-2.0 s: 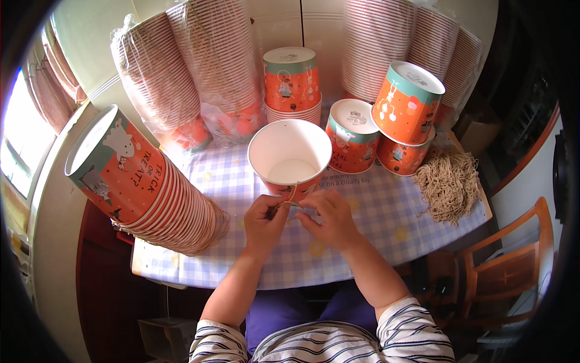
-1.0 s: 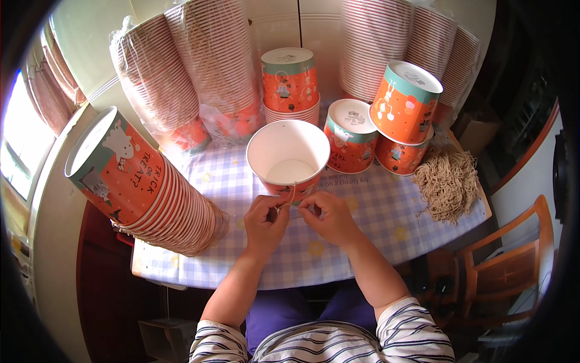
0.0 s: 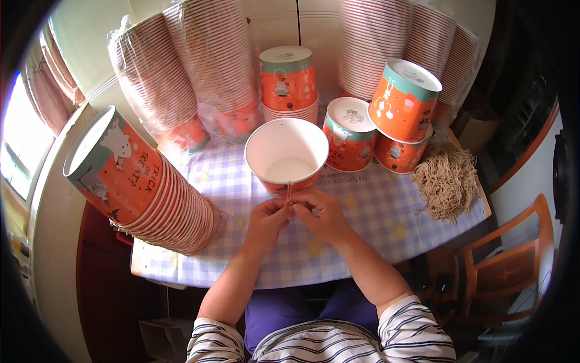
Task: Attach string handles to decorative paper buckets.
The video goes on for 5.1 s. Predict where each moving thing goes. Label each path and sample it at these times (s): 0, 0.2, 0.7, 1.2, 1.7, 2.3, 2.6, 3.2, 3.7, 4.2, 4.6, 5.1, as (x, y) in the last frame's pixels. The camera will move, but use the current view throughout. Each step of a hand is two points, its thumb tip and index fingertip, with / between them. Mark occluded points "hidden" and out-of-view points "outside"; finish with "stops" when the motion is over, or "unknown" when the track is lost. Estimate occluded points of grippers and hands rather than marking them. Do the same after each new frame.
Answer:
right hand: (298, 206)/(293, 200) (296, 203)/(291, 199) (302, 197)/(296, 199) (303, 199)/(297, 200) (303, 198)/(296, 199) (305, 192)/(300, 194) (304, 192)/(303, 195) (307, 189)/(308, 190) (301, 194)/(297, 197) stops

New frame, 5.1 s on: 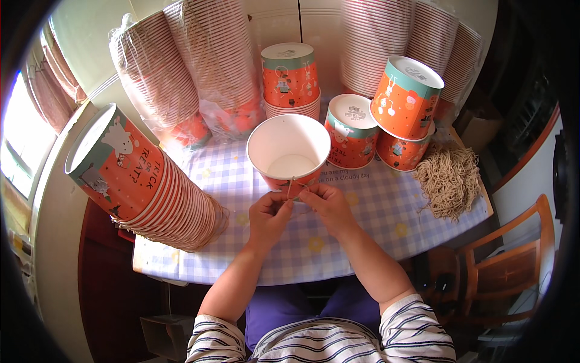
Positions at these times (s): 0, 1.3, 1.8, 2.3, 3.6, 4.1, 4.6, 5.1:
piece of tan twine: (290, 194) (293, 195) (293, 197) (295, 196) (294, 197) (297, 196) (295, 189) (297, 182)
left hand: (290, 201)/(290, 196) (288, 202)/(292, 201) (289, 202)/(292, 201) (292, 202)/(294, 202) (294, 210)/(296, 211) (296, 213)/(297, 215) (297, 224)/(296, 224) (301, 236)/(301, 235)
right hand: (303, 192)/(301, 194) (306, 190)/(303, 192) (301, 196)/(298, 197) (302, 194)/(301, 196) (297, 204)/(296, 204) (297, 204)/(296, 202) (298, 187)/(299, 189) (296, 180)/(298, 187)

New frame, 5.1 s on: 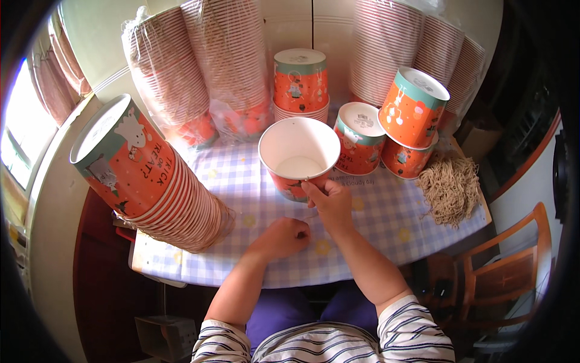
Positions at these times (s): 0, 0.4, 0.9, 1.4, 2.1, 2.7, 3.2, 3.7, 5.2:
piece of tan twine: (305, 186) (309, 190) (301, 208) (300, 208) (300, 209) (300, 210) (300, 210) (299, 210) (330, 178)
left hand: (307, 239)/(306, 238) (294, 223)/(293, 218) (304, 186)/(310, 171) (304, 187)/(309, 172) (303, 186)/(309, 172) (302, 185)/(308, 171) (303, 185)/(309, 169) (303, 186)/(310, 170) (315, 217)/(314, 206)
right hand: (305, 183)/(306, 191) (307, 189)/(300, 192) (308, 188)/(307, 193) (307, 189)/(302, 194) (307, 190)/(302, 193) (306, 190)/(301, 193) (307, 189)/(301, 194) (307, 190)/(301, 195) (348, 173)/(338, 179)

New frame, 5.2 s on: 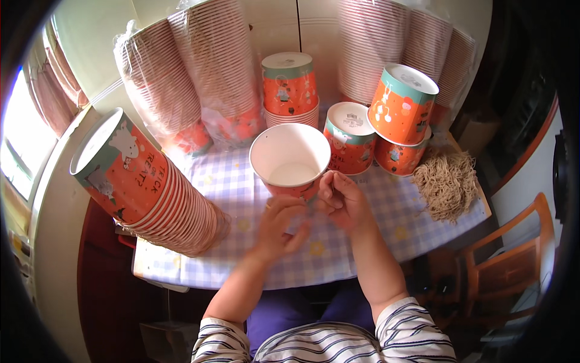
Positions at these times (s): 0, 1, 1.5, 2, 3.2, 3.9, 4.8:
orange paper bucket with white interior: (290, 162) (315, 173) stops
piece of tan twine: (318, 180) (369, 168) (303, 218) (303, 219) (304, 227) stops
left hand: (305, 219)/(304, 208) (284, 215)/(285, 226) (300, 223)/(299, 237) (296, 215)/(303, 228) (302, 231)/(304, 237) stops
right hand: (337, 174)/(326, 180) (387, 167)/(380, 170) (314, 233)/(316, 216) (314, 222)/(311, 215) (310, 231)/(308, 226) stops

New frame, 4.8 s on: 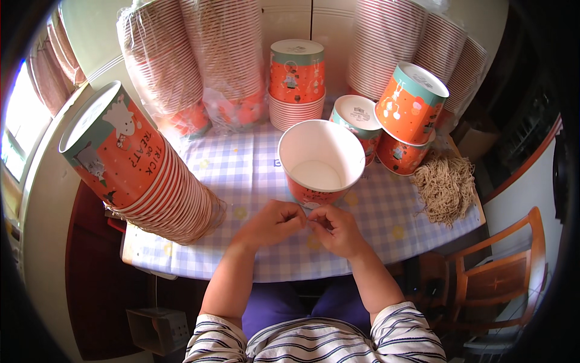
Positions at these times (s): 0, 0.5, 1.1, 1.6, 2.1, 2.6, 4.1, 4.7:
orange paper bucket with white interior: (321, 162) (321, 162) (321, 162) (321, 162) (321, 162) (321, 162) (307, 172) (314, 169)
piece of tan twine: (306, 217) (310, 217) (308, 210) (289, 144) (286, 144) (282, 144) (300, 201) (287, 202)
left hand: (301, 222)/(301, 227) (304, 223)/(303, 224) (301, 216)/(302, 216) (272, 151)/(274, 144) (276, 156)/(277, 148) (275, 156)/(278, 148) (270, 227)/(272, 229) (285, 201)/(290, 193)
right hand: (311, 224)/(313, 218) (313, 222)/(315, 218) (316, 214)/(316, 209) (295, 147)/(296, 149) (292, 144)/(292, 147) (289, 146)/(287, 146) (325, 211)/(317, 194) (302, 203)/(292, 199)

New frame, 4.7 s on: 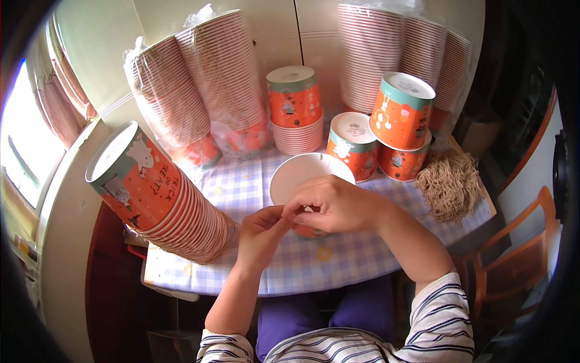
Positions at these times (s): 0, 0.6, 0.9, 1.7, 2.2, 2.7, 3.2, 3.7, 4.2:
orange paper bucket with white interior: (312, 186) (302, 193) (308, 192) (310, 194) (289, 191) stops
left hand: (290, 217)/(294, 210) (291, 232)/(291, 227) (291, 233)/(291, 228) (294, 241)/(291, 235) (289, 241)/(286, 238) (291, 243)/(287, 238) (293, 243)/(289, 237) (289, 239)/(290, 237) (288, 236)/(290, 235)
right hand: (302, 217)/(293, 214) (304, 204)/(302, 199) (309, 225)/(304, 221) (313, 240)/(313, 237) (302, 240)/(296, 236) (303, 233)/(296, 232) (301, 234)/(296, 232) (302, 228)/(294, 229) (306, 228)/(301, 229)

